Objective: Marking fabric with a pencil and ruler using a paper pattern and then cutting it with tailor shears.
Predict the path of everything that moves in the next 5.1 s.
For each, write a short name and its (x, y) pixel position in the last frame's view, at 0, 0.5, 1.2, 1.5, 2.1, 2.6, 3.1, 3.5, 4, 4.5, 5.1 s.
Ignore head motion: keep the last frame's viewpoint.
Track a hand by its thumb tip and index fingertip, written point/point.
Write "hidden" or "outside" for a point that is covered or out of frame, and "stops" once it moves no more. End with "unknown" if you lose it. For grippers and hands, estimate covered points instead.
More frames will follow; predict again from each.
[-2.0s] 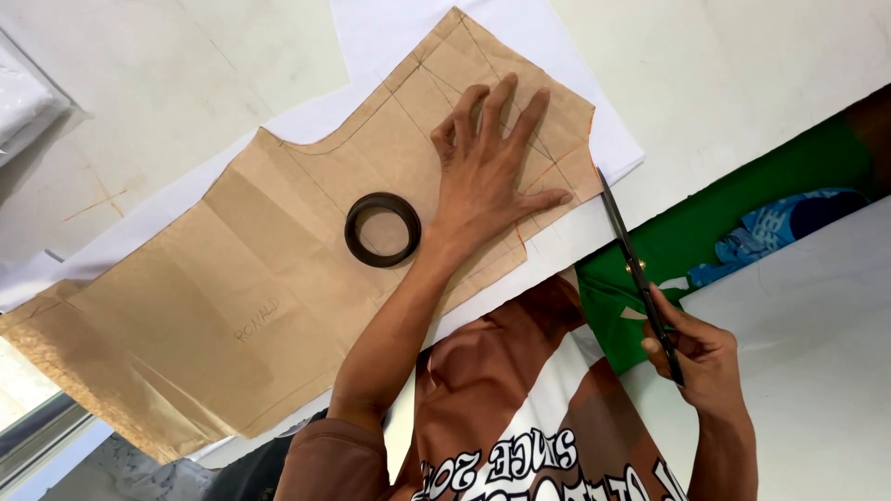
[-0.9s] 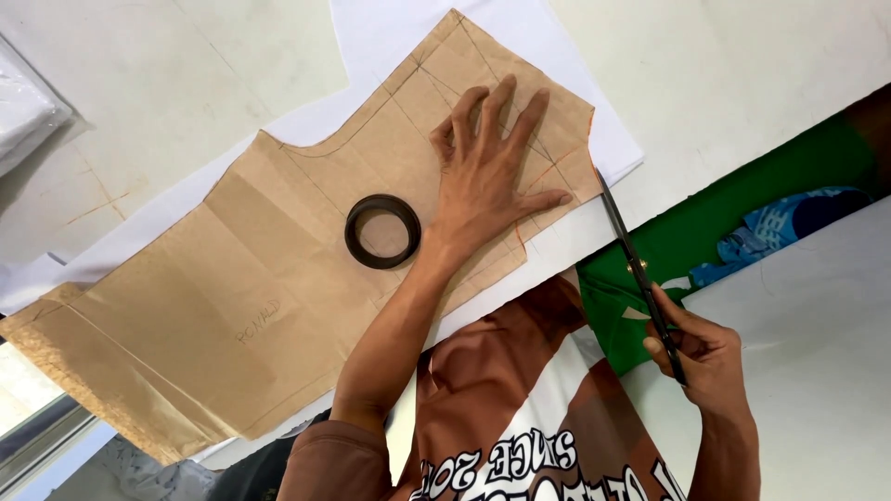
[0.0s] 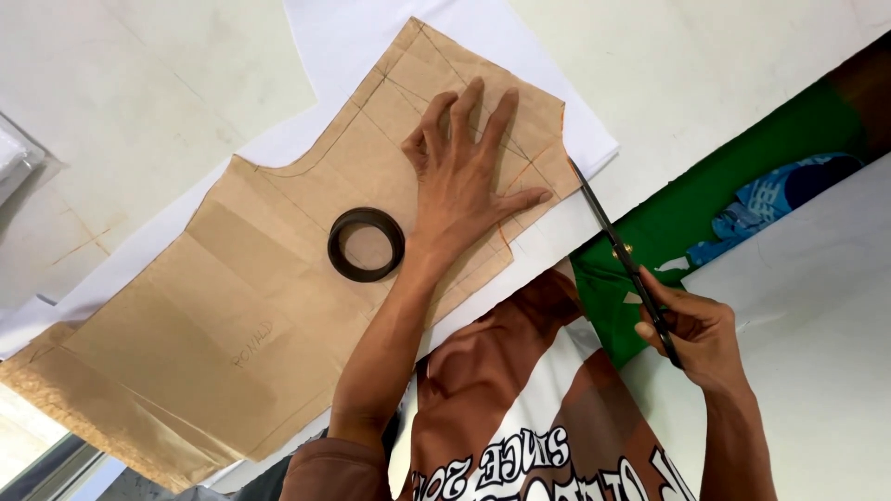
black tailor shears: (622, 252) (621, 253) (616, 249) (613, 249) (599, 246) (588, 244) (570, 241) (561, 240) (561, 236) (559, 228) (556, 218)
left hand: (554, 198)/(515, 97) (554, 196)/(515, 99) (561, 193)/(529, 104) (561, 194)/(531, 102) (561, 191)/(542, 105) (566, 187)/(552, 104) (568, 187)/(551, 104) (568, 187)/(551, 106) (557, 161)/(552, 102) (550, 147)/(556, 102) (547, 148)/(558, 102)
right hand: (635, 329)/(644, 270) (635, 332)/(642, 274) (629, 326)/(637, 269) (622, 328)/(632, 270) (600, 324)/(617, 268) (580, 318)/(602, 267) (552, 313)/(579, 266) (539, 309)/(572, 264) (541, 306)/(572, 264) (531, 296)/(566, 256) (524, 284)/(562, 244)

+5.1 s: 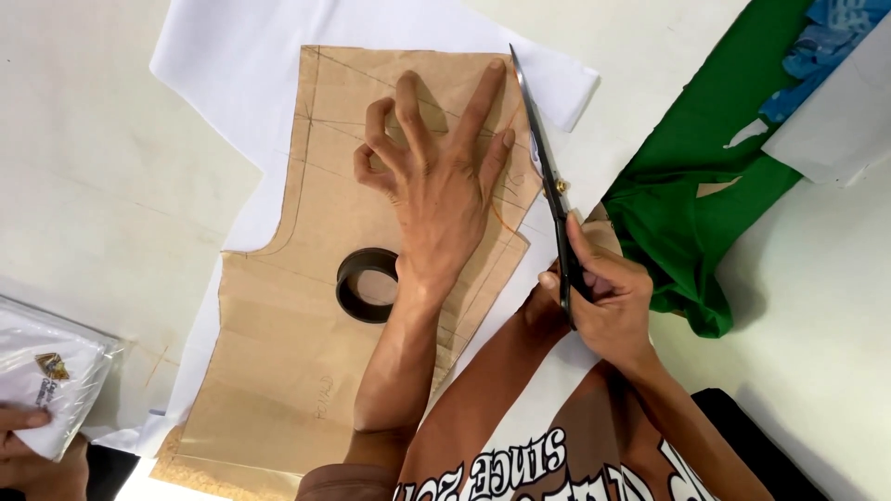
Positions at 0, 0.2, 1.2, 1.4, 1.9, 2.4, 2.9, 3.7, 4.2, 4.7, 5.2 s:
black tailor shears: (551, 189) (550, 189) (554, 170) (611, 129) (686, 70) outside (678, 22) (677, 13) (689, 11) (701, 9) (674, 49)
small triangular white fabric scrap: hidden hidden (572, 83) (629, 30) (663, 23) stops
left hand: (505, 125)/(494, 70) (507, 125)/(496, 69) (509, 126)/(496, 70) (498, 130)/(486, 76) (434, 125)/(411, 96) (456, 105)/(340, 79) (453, 95)/(323, 79) (462, 80)/(328, 69) (466, 55)/(334, 49) (464, 83)/(335, 73) (460, 92)/(337, 75)
right hand: (541, 274)/(568, 217) (538, 276)/(568, 219) (547, 259)/(576, 202) (596, 218)/(626, 158) (757, 156)/(737, 66) outside (804, 51)/(726, 3) (776, 71)/outside unknown

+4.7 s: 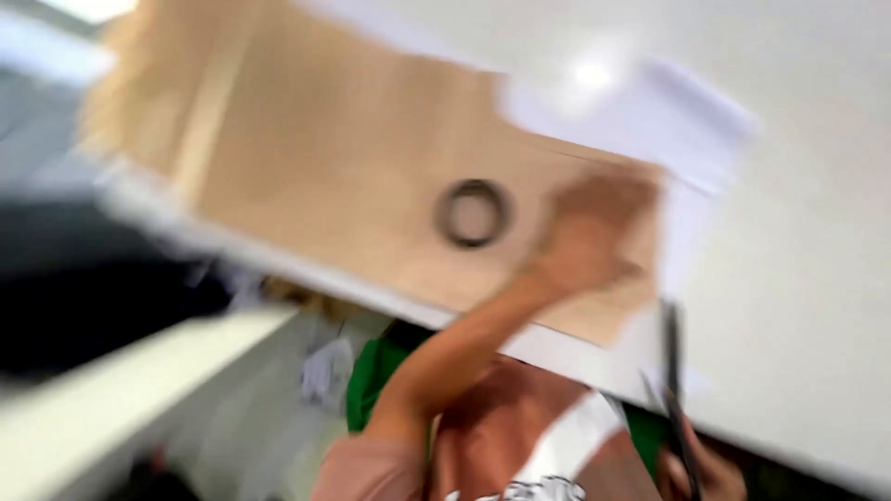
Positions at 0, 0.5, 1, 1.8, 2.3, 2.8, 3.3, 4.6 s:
black tailor shears: (674, 401) (663, 395) (665, 383) (668, 381) (666, 382) (668, 384) (668, 371) (668, 353)
right hand: (661, 451)/(672, 411) (652, 462)/(669, 417) (650, 446)/(674, 405) (659, 446)/(678, 402) (654, 447)/(677, 403) (661, 452)/(680, 407) (661, 439)/(679, 394) (654, 417)/(680, 374)

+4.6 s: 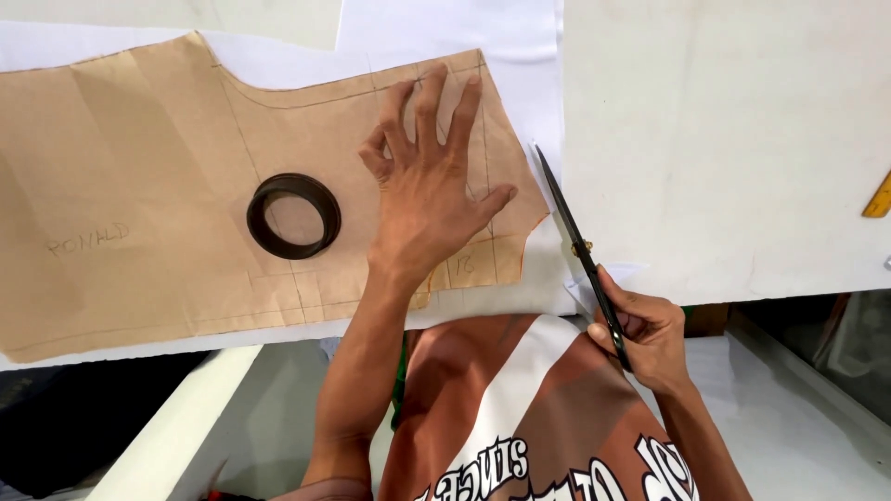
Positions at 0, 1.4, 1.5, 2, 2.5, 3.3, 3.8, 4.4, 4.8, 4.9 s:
black tailor shears: (582, 249) (567, 217) (567, 215) (565, 210) (555, 193) (551, 175) stops
right hand: (587, 324)/(601, 267) (574, 297)/(586, 237) (574, 295)/(585, 234) (571, 290)/(581, 227) (560, 275)/(573, 213) (558, 261)/(571, 197) (562, 257)/(574, 194) stops

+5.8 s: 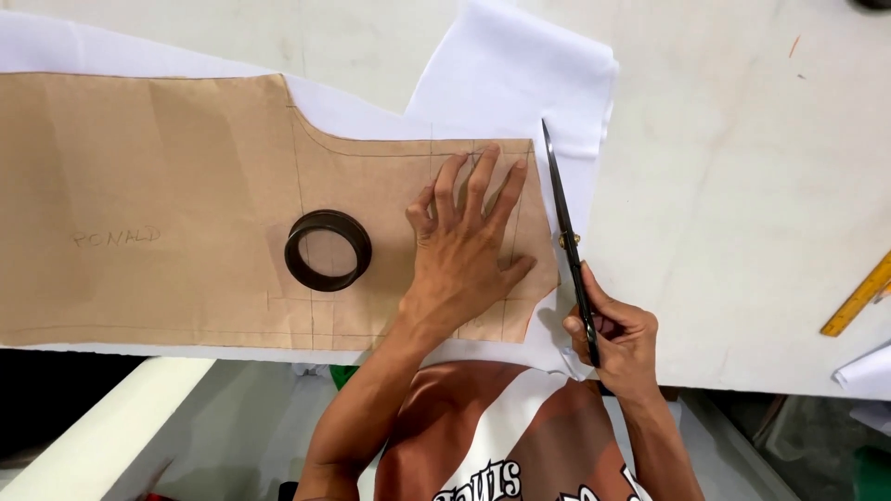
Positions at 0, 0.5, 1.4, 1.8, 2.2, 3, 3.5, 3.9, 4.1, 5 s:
black tailor shears: (568, 239) (652, 203) (685, 120) (691, 115) (686, 110) (668, 112) (666, 116) (663, 116) (663, 117) (646, 123)
left hand: (531, 260)/(520, 166) (529, 256)/(523, 162) (516, 251)/(517, 160) (514, 250)/(517, 161) (513, 249)/(517, 162) (517, 248)/(515, 162) (520, 250)/(515, 160) (516, 247)/(513, 160) (515, 246)/(512, 161) (524, 254)/(511, 164)
right hand: (565, 320)/(584, 266) (713, 280)/(685, 220) (793, 166)/(727, 107) (803, 162)/(731, 102) (794, 149)/(724, 91) (775, 157)/(702, 99) (773, 163)/(699, 106) (763, 168)/(694, 108) (763, 168)/(691, 107) (737, 177)/(679, 111)

